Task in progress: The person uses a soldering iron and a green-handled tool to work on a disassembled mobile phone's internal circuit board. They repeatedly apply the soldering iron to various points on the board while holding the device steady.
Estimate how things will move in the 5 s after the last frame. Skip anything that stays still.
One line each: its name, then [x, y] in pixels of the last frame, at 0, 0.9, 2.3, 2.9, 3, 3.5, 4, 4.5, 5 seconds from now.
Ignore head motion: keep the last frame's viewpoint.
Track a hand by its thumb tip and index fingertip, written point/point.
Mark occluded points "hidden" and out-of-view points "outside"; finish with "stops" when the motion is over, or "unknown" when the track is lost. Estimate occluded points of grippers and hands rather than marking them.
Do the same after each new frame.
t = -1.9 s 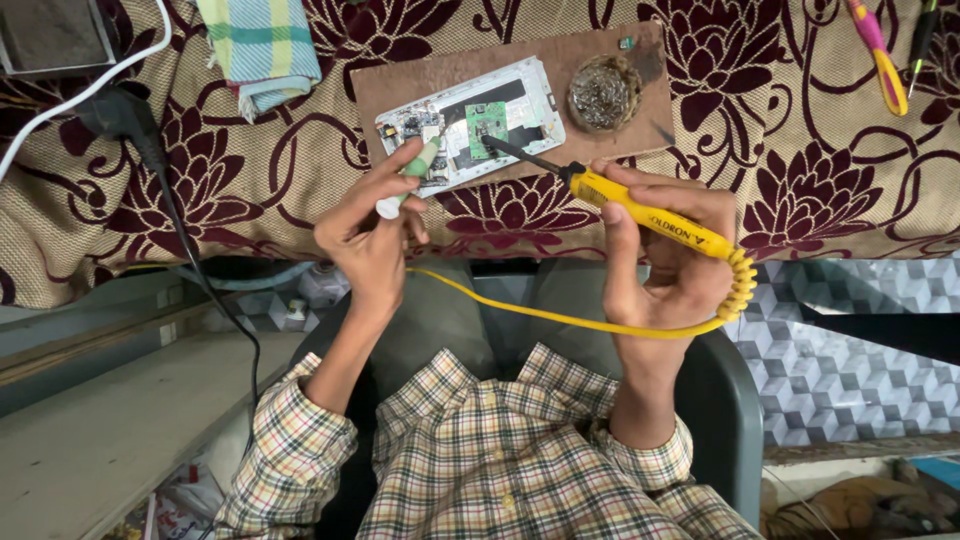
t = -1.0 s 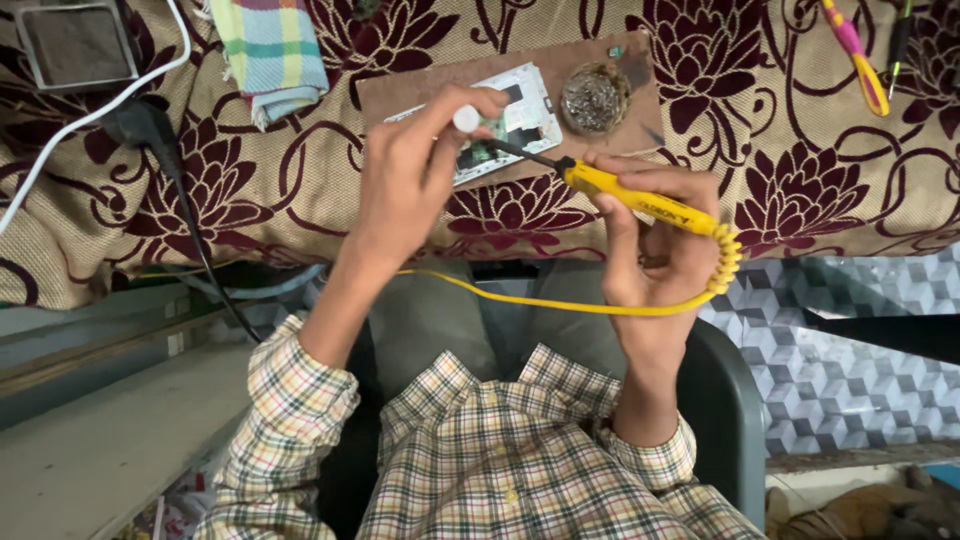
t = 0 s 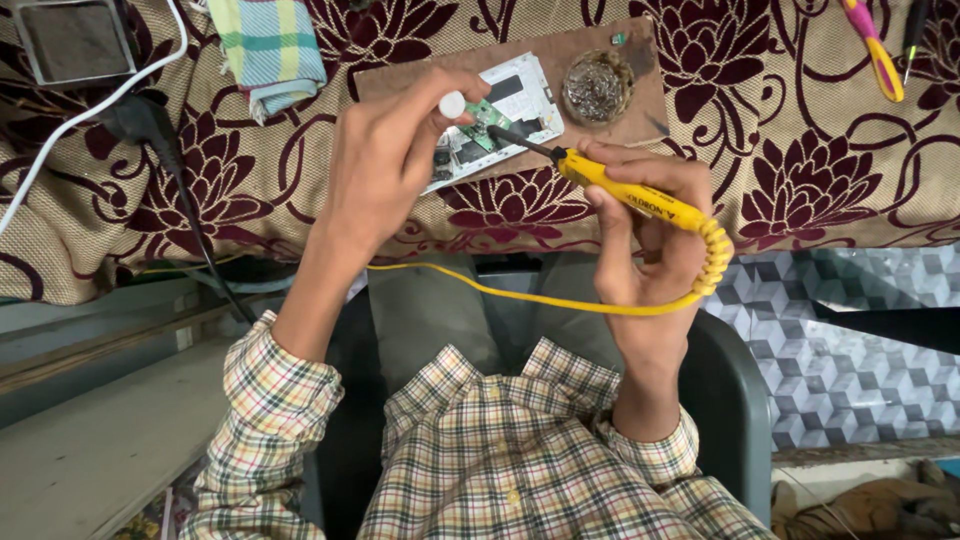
yellow soldering iron: [615, 185] [639, 181] [639, 178] [642, 181] [642, 182] [639, 179] [764, 163] [747, 159] [733, 158]
green-handled screwdriver: [456, 112] [371, 132] [377, 152] [410, 169] [410, 170] [418, 178] [415, 171] stops
left hand: [433, 108]/[474, 82] [364, 130]/[361, 117] [370, 152]/[371, 138] [411, 165]/[408, 156] [412, 166]/[410, 156] [422, 172]/[421, 163] [412, 166]/[425, 159] [422, 172]/[426, 162] [415, 167]/[419, 158]
right hand: [602, 186]/[617, 176] [627, 184]/[659, 172] [628, 176]/[657, 161] [630, 177]/[658, 163] [630, 176]/[658, 161] [627, 178]/[655, 163] [756, 151]/[786, 157] [736, 149]/[766, 154] [724, 149]/[754, 154]

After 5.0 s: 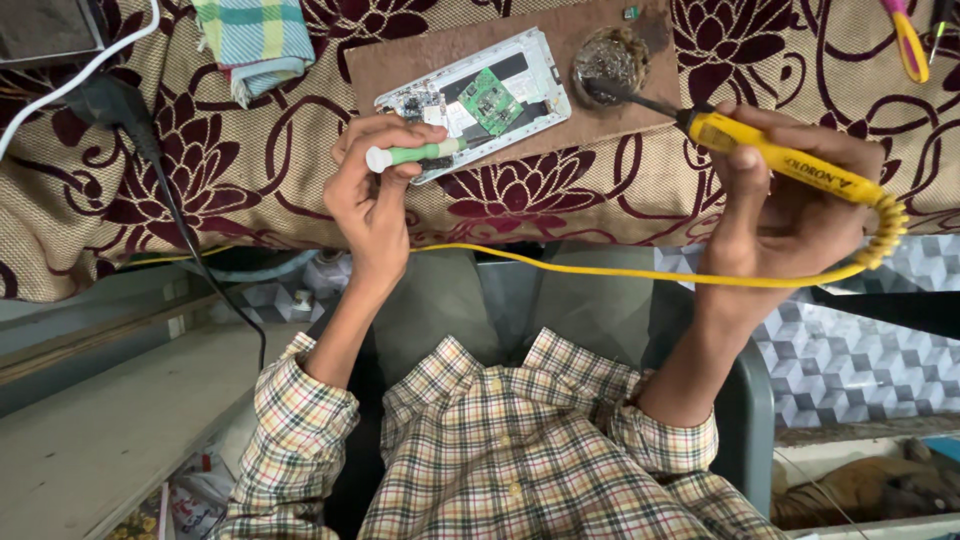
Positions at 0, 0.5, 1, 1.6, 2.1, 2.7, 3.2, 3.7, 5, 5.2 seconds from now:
yellow soldering iron: [758, 148] [706, 168] [648, 167] [638, 178] [634, 178] [644, 150] [658, 140] [663, 140] stops
right hand: [749, 139]/[781, 145] [700, 167]/[735, 162] [640, 162]/[673, 152] [624, 173]/[658, 166] [623, 175]/[656, 169] [628, 132]/[655, 140] [645, 134]/[680, 120] [646, 136]/[677, 132] [652, 132]/[686, 130] [653, 132]/[681, 130]

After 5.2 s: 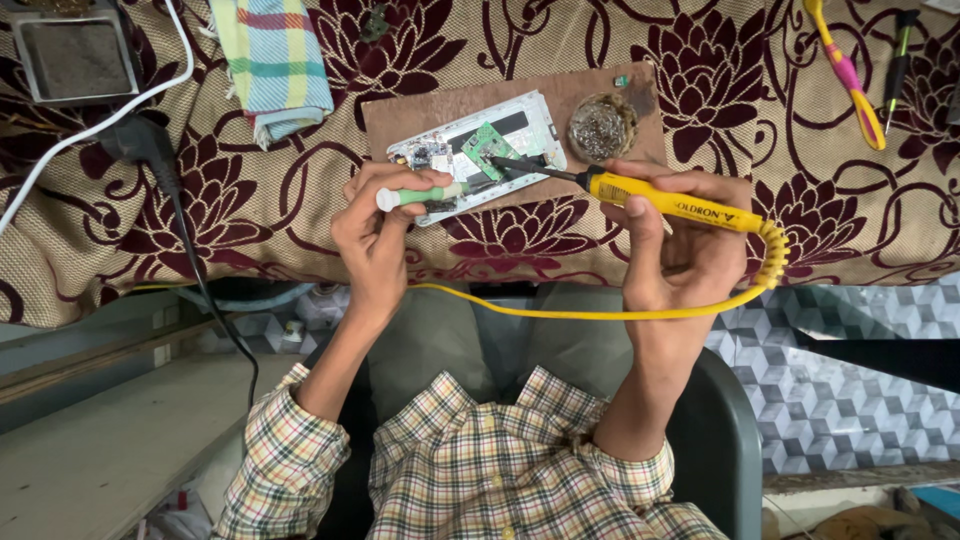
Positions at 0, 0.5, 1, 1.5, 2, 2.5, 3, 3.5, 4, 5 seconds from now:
yellow soldering iron: [650, 197] [652, 196] [647, 196] [705, 194] [737, 180] [693, 197] [609, 197] [612, 198] stops
right hand: [638, 192]/[662, 191] [635, 191]/[664, 190] [636, 191]/[663, 187] [694, 192]/[722, 188] [732, 171]/[760, 174] [686, 193]/[715, 189] [598, 195]/[626, 193] stops

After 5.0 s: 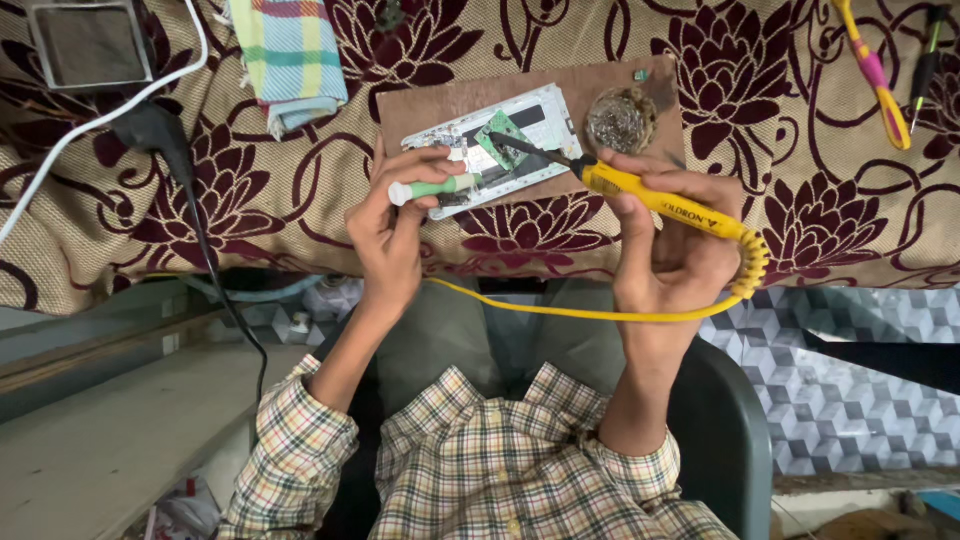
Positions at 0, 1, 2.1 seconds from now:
yellow soldering iron: [636, 192] [656, 196] [650, 215]
right hand: [624, 190]/[651, 188] [644, 196]/[673, 191] [638, 213]/[666, 212]

